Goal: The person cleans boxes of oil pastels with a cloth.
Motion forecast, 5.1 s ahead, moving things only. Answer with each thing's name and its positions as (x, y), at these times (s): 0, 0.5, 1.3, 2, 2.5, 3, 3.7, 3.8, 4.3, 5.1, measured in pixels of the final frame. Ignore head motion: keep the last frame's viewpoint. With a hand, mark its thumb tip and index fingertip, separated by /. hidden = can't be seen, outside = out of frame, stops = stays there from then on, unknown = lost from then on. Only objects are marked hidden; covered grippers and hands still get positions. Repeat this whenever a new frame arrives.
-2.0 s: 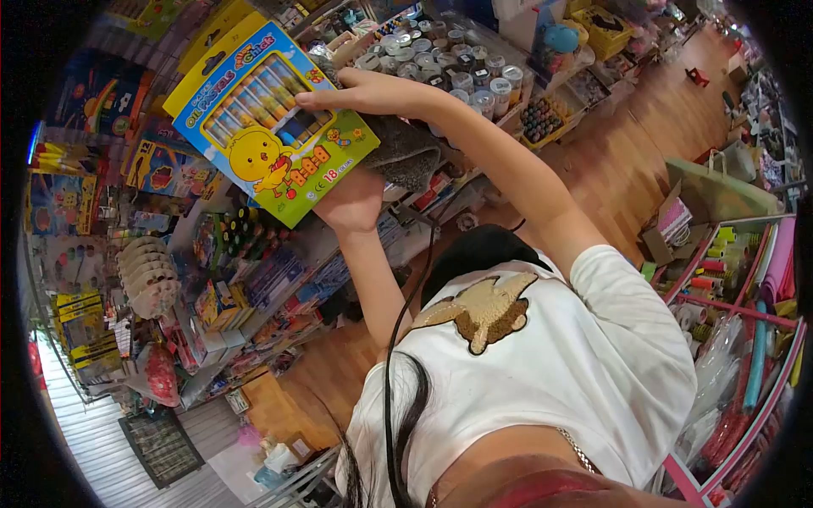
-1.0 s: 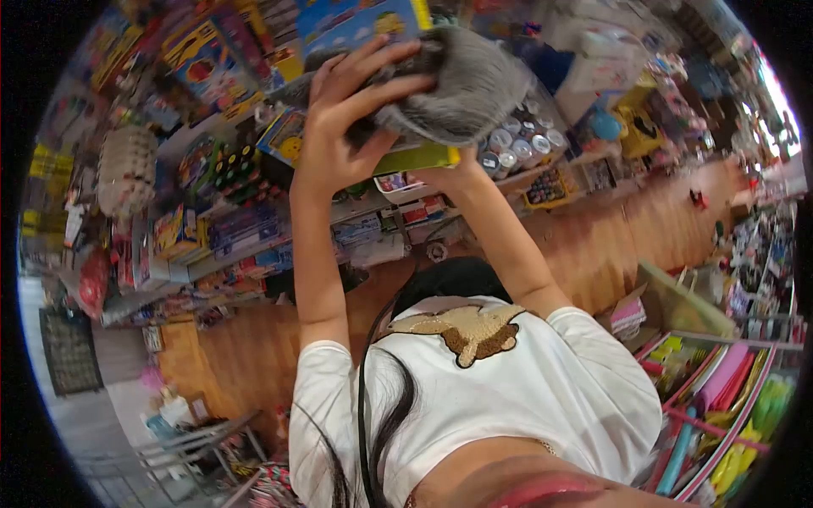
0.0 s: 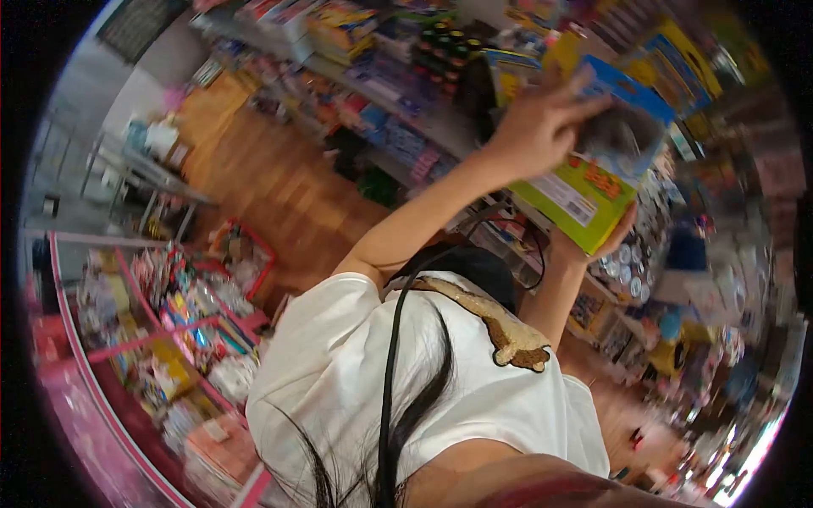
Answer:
gray cleaning cloth: (616, 133) (587, 74) (585, 180) (581, 177) (467, 93) (505, 135) (517, 155) (532, 179) (502, 64) (455, 202)
blue and green oil pastel box: (597, 159) (552, 146) (548, 112) (537, 111) (477, 143) (520, 118) (517, 124) (521, 124) (467, 170) (541, 113)
left hand: (570, 129)/(611, 111) (569, 104)/(580, 59) (547, 187)/(588, 163) (553, 195)/(577, 149) (523, 80)/(535, 41) (488, 153)/(492, 114) (493, 169)/(501, 127) (509, 201)/(525, 160) (488, 79)/(484, 57) (455, 207)/(473, 197)
right hand: (633, 214)/(615, 170) (609, 199)/(600, 158) (596, 190)/(578, 145) (582, 172)/(567, 140) (500, 209)/(512, 154) (555, 180)/(542, 146) (555, 176)/(535, 150) (563, 175)/(548, 152) (489, 219)/(486, 165) (552, 135)/(561, 112)

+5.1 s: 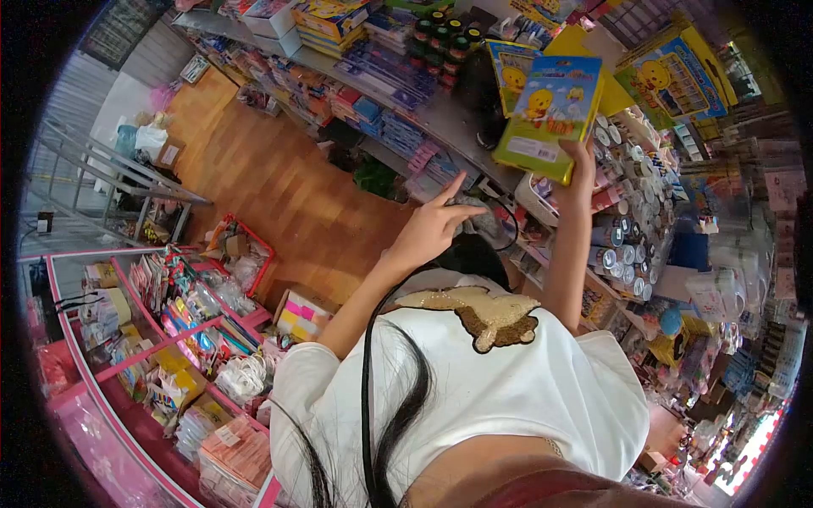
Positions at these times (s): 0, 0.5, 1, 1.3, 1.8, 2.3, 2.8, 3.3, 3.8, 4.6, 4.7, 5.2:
gray cleaning cloth: (460, 213) (451, 193) (470, 180) (447, 177) (440, 196) (466, 192) (489, 176) (537, 152) (655, 164) (646, 128) (640, 165) (641, 145)
blue and green oil pastel box: (550, 117) (539, 85) (559, 85) stops
blue and green oil pastel box: (668, 84) (668, 84) (668, 84) (680, 87) (677, 84) (673, 99) (676, 140) (671, 156) (671, 162) (683, 170) (686, 145) (690, 178)
left hand: (459, 218)/(478, 207) (434, 193)/(445, 180) (451, 196)/(458, 174) (441, 186)/(437, 151) (433, 200)/(424, 181) (454, 197)/(444, 185) (473, 170)/(465, 161) (511, 149)/(502, 139) (683, 185)/(715, 179) (704, 149)/(722, 122) (706, 197)/(730, 181) (703, 161)/(722, 137)
right hand: (562, 143)/(571, 116) (513, 84)/(532, 57) (595, 95)/(625, 80) (673, 118)/(705, 134) (675, 121)/(697, 125) (690, 137)/(678, 124) (690, 188)/(683, 166) (686, 211)/(679, 184) (682, 216)/(684, 184) (687, 219)/(692, 189) (680, 217)/(691, 193) (689, 222)/(696, 196)

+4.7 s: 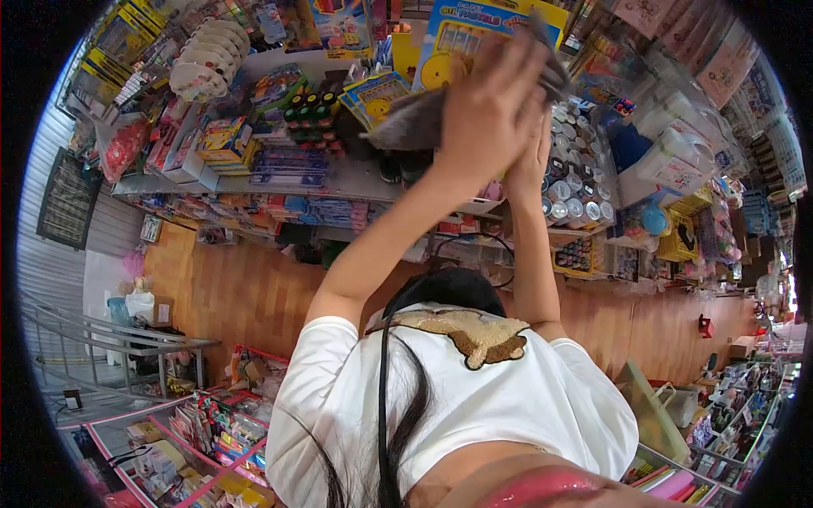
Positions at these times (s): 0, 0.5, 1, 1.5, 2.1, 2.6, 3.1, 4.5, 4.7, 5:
gray cleaning cloth: (438, 112) (430, 96) (411, 81) (404, 84) (483, 58) (514, 82) (432, 125) (446, 58) (424, 66) (409, 132)
blue and green oil pastel box: (483, 57) (506, 80) (492, 78) (493, 78) (498, 77) (480, 71) (491, 78) (495, 78) (490, 73) (466, 68)
left hand: (526, 80)/(533, 44) (496, 55)/(495, 19) (467, 37)/(454, 5) (467, 29)/(452, 3) (484, 66)/(469, 26) (523, 91)/(517, 45) (438, 115)/(424, 94) (458, 0)/outside (435, 69)/(421, 42) (390, 127)/(375, 114)
right hand: (528, 118)/(532, 91) (537, 115)/(536, 88) (534, 113)/(534, 87) (537, 114)/(537, 86) (535, 110)/(534, 83) (535, 114)/(528, 90) (555, 112)/(542, 89) (524, 103)/(540, 81) (520, 103)/(540, 82) (498, 103)/(533, 90)

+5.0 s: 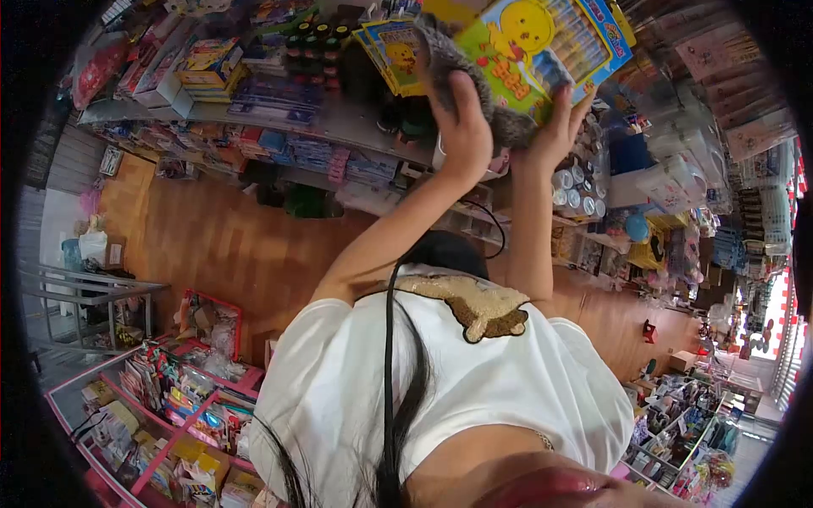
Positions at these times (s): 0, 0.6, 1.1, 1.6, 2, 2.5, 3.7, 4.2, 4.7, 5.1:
gray cleaning cloth: (467, 86) (495, 164) (477, 163) (585, 99) (559, 115) (565, 146) (589, 80) (602, 122) (549, 128) (560, 82)
blue and green oil pastel box: (544, 44) (548, 42) (545, 48) (562, 50) (553, 51) (539, 52) (530, 51) (491, 36) (494, 38) (483, 30)
left hand: (458, 76)/(426, 56) (522, 159)/(503, 145) (477, 152)/(471, 132) (560, 128)/(550, 65) (535, 42)/(501, 10) (530, 36)/(512, 47) (522, 37)/(535, 52) (506, 41)/(523, 54) stops
right hand: (567, 90)/(591, 87) (551, 83)/(564, 67) (569, 88)/(571, 70) (595, 127)/(606, 88) (573, 115)/(594, 93) (589, 146)/(624, 114) (630, 18)/outside (625, 63)/(645, 32) (570, 68)/(575, 40) (602, 14)/outside

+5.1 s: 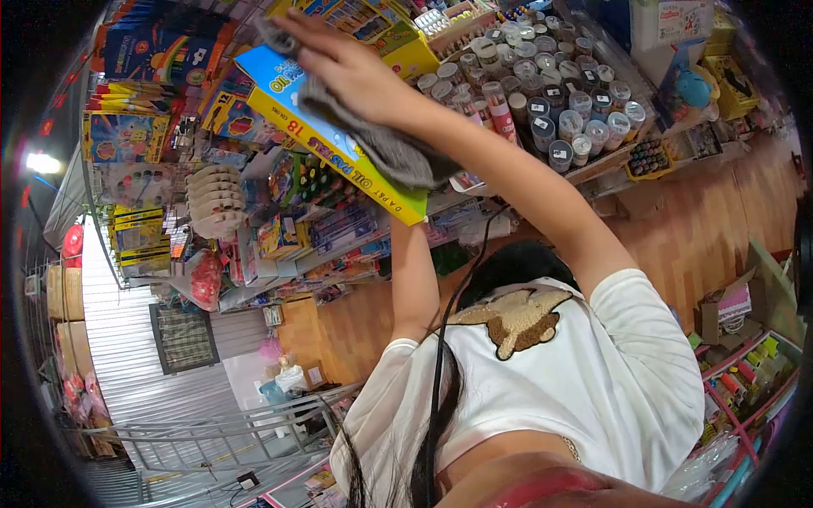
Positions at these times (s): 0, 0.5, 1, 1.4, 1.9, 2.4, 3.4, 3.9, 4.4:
gray cleaning cloth: (375, 137) (427, 210) (411, 107) (447, 231) (439, 135) (487, 229) (617, 217) (622, 211) (554, 194)
blue and green oil pastel box: (333, 137) (335, 113) (370, 115) (347, 118) (381, 113) (382, 105) (347, 189) (362, 143) (353, 149)
left hand: (354, 119)/(383, 100) (361, 116)/(392, 98) (361, 112)/(392, 94) (360, 112)/(392, 93) (352, 114)/(379, 89) (342, 123)/(372, 103) (326, 210)/(336, 212) (352, 161)/(335, 168) (521, 247)/(526, 215)
right hand: (302, 61)/(283, 26) (377, 128)/(360, 79) (347, 70)/(328, 50) (393, 144)/(376, 103) (363, 85)/(353, 70) (425, 156)/(411, 141) (619, 153)/(609, 110) (629, 145)/(620, 111) (577, 147)/(578, 124)

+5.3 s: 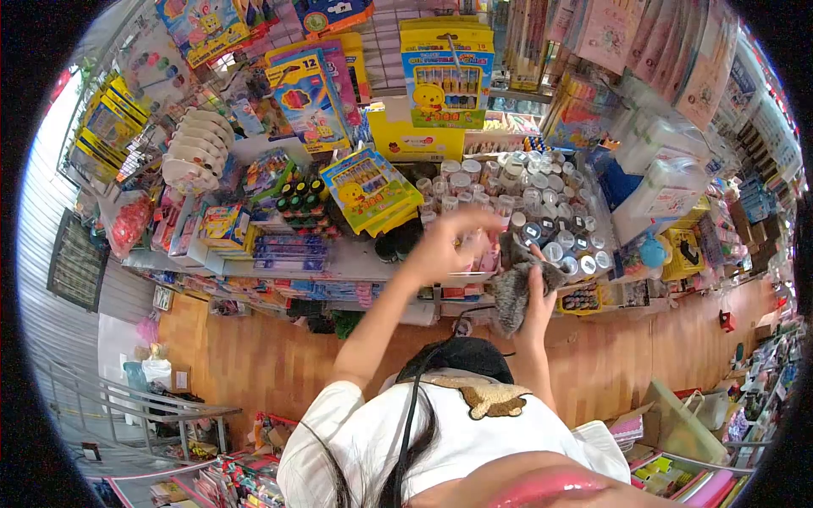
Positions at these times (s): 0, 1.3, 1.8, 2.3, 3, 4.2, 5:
gray cleaning cloth: (518, 279) (554, 300) (570, 258) (462, 175) (504, 159) (508, 126) (467, 190)
blue and green oil pastel box: (447, 81) (462, 109) (466, 167) (464, 168) (459, 168) (449, 176) (446, 173)
left hand: (482, 235)/(487, 216) (449, 130)/(430, 117) (429, 194)/(431, 174) (408, 192)/(431, 175) (420, 193)/(431, 186) (426, 196)/(414, 180) (413, 194)/(422, 187)
right hand: (538, 267)/(534, 248) (577, 290)/(563, 275) (578, 263)/(588, 243) (470, 182)/(471, 125) (496, 158)/(497, 112) (497, 115)/(495, 88) (475, 169)/(486, 129)

